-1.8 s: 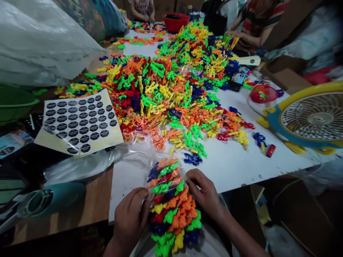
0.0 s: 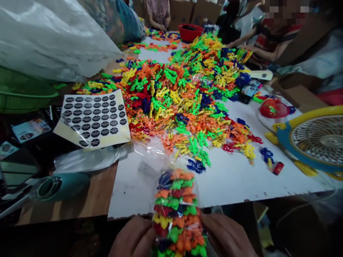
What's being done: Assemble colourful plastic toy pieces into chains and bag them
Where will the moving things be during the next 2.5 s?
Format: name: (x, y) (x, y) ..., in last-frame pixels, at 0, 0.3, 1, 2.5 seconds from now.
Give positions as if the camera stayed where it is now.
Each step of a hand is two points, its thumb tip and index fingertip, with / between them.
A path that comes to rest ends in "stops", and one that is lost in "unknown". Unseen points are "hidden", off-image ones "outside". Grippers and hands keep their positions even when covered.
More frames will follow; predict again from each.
clear bag of colourful toy chains: (176, 211) (176, 218) (172, 212) (183, 175)
left hand: (150, 241)/(157, 231) (147, 250)/(154, 243) (144, 217)/(147, 213) (161, 194)/(161, 190)
right hand: (211, 240)/(204, 219) (215, 254)/(208, 230) (205, 225)/(199, 221) (188, 197)/(194, 181)

